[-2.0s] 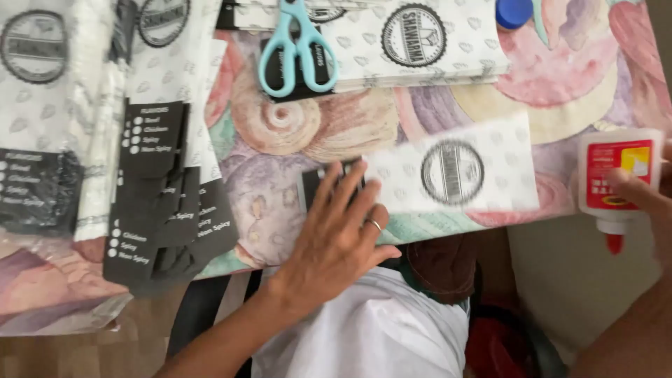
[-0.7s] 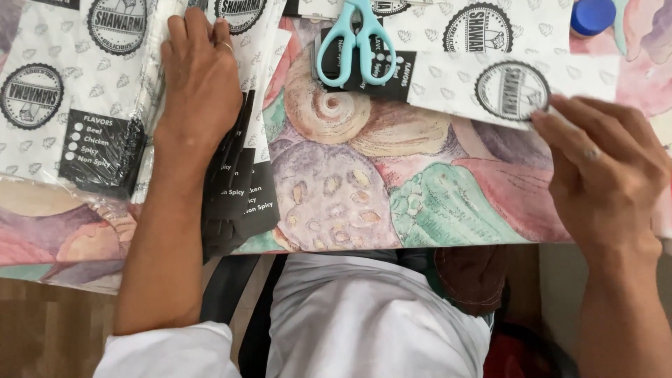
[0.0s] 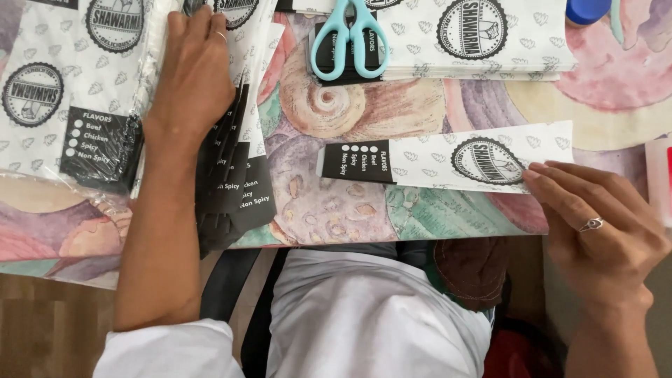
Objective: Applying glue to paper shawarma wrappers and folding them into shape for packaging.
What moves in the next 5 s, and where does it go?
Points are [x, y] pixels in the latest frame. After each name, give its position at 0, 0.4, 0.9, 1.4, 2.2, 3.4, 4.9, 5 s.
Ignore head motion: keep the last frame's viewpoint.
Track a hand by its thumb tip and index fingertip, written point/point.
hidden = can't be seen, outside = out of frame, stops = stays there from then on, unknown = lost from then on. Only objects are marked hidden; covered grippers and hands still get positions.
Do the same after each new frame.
white glue bottle with red tip: [662, 184] [662, 184] [662, 184] [662, 184] [662, 184] [662, 184] [662, 184] outside
black and white shawarma wrapper: [457, 161] [462, 166] [464, 177] [467, 171] [464, 172] [452, 174] [462, 173] [465, 172]
left hand: [201, 71]/[218, 16] [200, 52]/outside [421, 224]/[418, 216] [413, 207]/[415, 205] [417, 210]/[422, 210] [377, 199]/[369, 159] [399, 189]/[424, 187] [410, 188]/[424, 190]
right hand: [530, 178]/[525, 183] [546, 191]/[521, 192] [548, 222]/[548, 211] [549, 213]/[549, 208] [504, 202]/[504, 200] [491, 216]/[492, 136] outside [668, 182]/outside

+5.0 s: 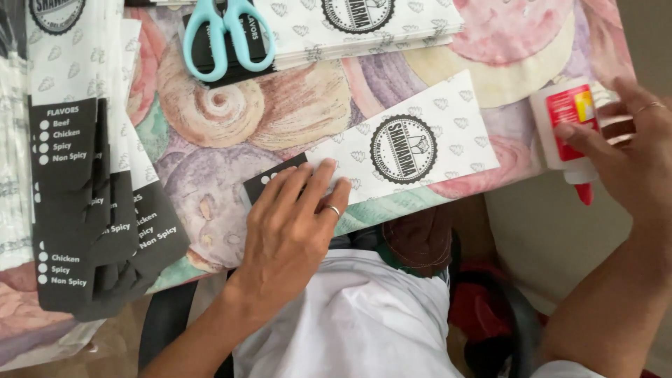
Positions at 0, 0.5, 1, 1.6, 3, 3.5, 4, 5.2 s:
white glue bottle with red tip: [568, 131] [626, 160] [600, 158] [523, 172] [488, 219] hidden hidden [548, 113]
black and white shawarma wrapper: [376, 158] [379, 156] [381, 158] [373, 159] [371, 166] [356, 164] [136, 57] [67, 57]
black and white shawarma wrapper: [331, 17] [331, 17] [331, 17] [331, 17] [331, 17] [331, 17] [331, 17] [344, 26]
left hand: [328, 185]/[342, 184] [310, 188]/[333, 182] [316, 163]/[320, 163] [319, 154]/[313, 157] [318, 232]/[333, 203] [344, 246]/[313, 222] [86, 102]/[73, 58] [76, 77]/[62, 75]
right hand: [563, 124]/[614, 78] [645, 178]/outside [595, 163]/[629, 156] [520, 174]/[572, 146] [508, 217]/[522, 208] unknown

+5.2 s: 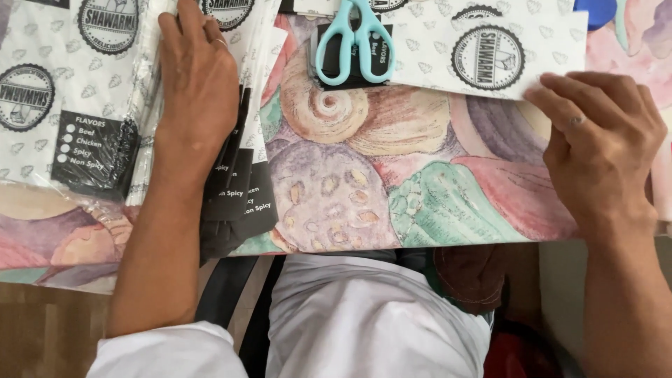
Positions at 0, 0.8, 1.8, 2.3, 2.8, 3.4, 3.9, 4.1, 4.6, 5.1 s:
white glue bottle with red tip: [664, 168] [664, 168] [664, 168] [664, 168] [664, 168] [664, 168] [664, 168] [664, 168] [664, 168] outside
black and white shawarma wrapper: [460, 57] [483, 183] [483, 182] [483, 182] [479, 183] [478, 184] [470, 182] [471, 183] [487, 183] [491, 181]
left hand: [219, 64]/[209, 61] [419, 219]/[416, 214] [409, 214]/[417, 212] [417, 220]/[435, 211] [420, 189]/[456, 150] [437, 191]/[476, 143] [373, 214]/[373, 168] [325, 225]/[319, 183] [405, 218]/[415, 203] [399, 207]/[413, 206]
right hand: [551, 86]/[527, 91] [576, 222]/[564, 218] [561, 218]/[561, 216] [509, 219]/[511, 204] [506, 219]/[491, 150] [534, 163]/[549, 119] [480, 218]/[510, 128] [478, 219]/[509, 128] [530, 208]/[562, 129] outside

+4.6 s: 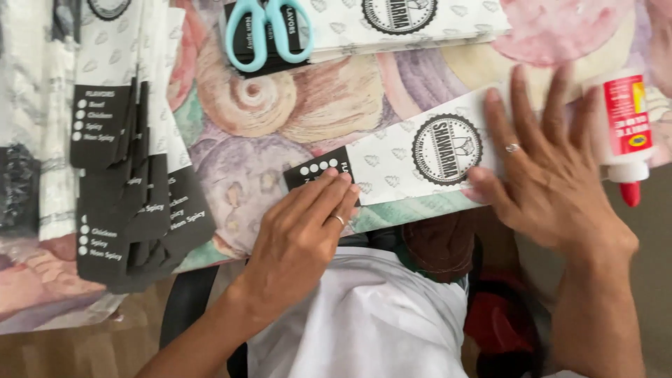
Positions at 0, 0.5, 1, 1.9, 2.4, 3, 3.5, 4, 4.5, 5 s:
white glue bottle with red tip: [624, 126] [625, 132] [628, 173] [543, 189] [370, 211] [447, 230] [626, 187] [604, 166] [570, 133] [570, 133]
black and white shawarma wrapper: [418, 158] [430, 154] [428, 158] [411, 162] [407, 156] [413, 158] [409, 159] [166, 58] [100, 67] [94, 68]
black and white shawarma wrapper: [373, 15] [373, 15] [373, 15] [373, 15] [373, 15] [373, 15] [373, 15] [373, 15] [369, 14] [416, 114]
left hand: [351, 205]/[358, 188] [340, 195]/[355, 192] [341, 181]/[339, 181] [336, 175]/[334, 185] [334, 166]/[333, 173] [355, 226]/[360, 200] [368, 228]/[354, 209] [128, 145]/[127, 131] [86, 119]/[99, 42] [138, 38]/[154, 28]
right hand: [473, 175]/[493, 87] [619, 145]/[634, 129] [610, 184]/[652, 167] [543, 197]/[641, 181] [380, 221]/[414, 213] [460, 244]/[466, 200] outside/[660, 136] unknown

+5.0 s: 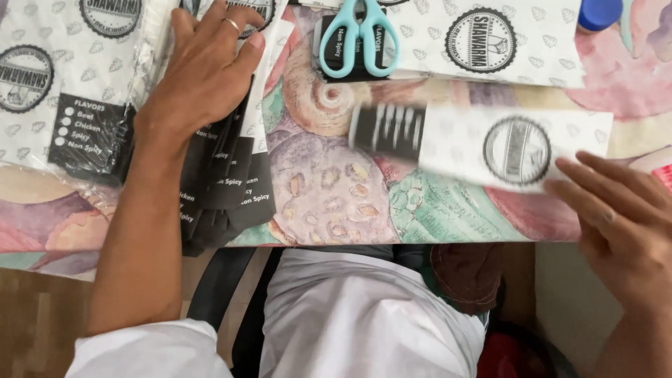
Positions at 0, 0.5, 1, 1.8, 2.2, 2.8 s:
black and white shawarma wrapper: [485, 145] [472, 189] [464, 198] [481, 197] stops
left hand: [256, 39]/[264, 32] [256, 34]/outside [254, 33]/outside [349, 124]/[363, 103] [429, 236]/[432, 230] [430, 230]/[431, 230]
right hand: [579, 193]/[550, 182] [563, 213]/[543, 206] [543, 228]/[529, 216] [539, 233]/[539, 221] [557, 234]/[549, 229] [550, 230]/[553, 229]

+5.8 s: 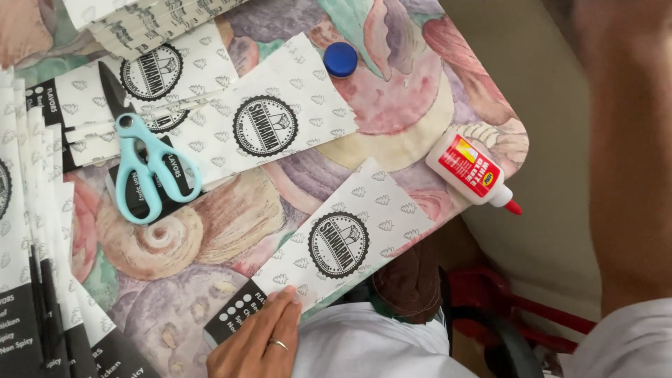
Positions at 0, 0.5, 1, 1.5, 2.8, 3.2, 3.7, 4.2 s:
white glue bottle with red tip: [471, 170] [471, 170] [471, 170] [477, 179] [473, 221] [353, 297] [299, 315] [335, 360]
black and white shawarma wrapper: [320, 257] [325, 258] [324, 259] [325, 253] [317, 267] [309, 269] [307, 261] [313, 268]
clear plastic bag of stationery: hidden [399, 37] [403, 42] [418, 85] stops
left hand: [297, 300]/[297, 307] [297, 299]/[300, 307] [297, 300]/[299, 308] [290, 303]/[289, 293] [269, 288]/[269, 299] [264, 289]/[272, 298] [266, 285]/[269, 298] [297, 339]/[297, 312]
right hand: [445, 53]/[448, 36] [462, 50]/[464, 44] [430, 78]/[427, 62] [472, 175]/[483, 153] [493, 222]/[518, 223] [377, 286]/[418, 278] [329, 311]/[332, 292] [356, 354]/[339, 313]

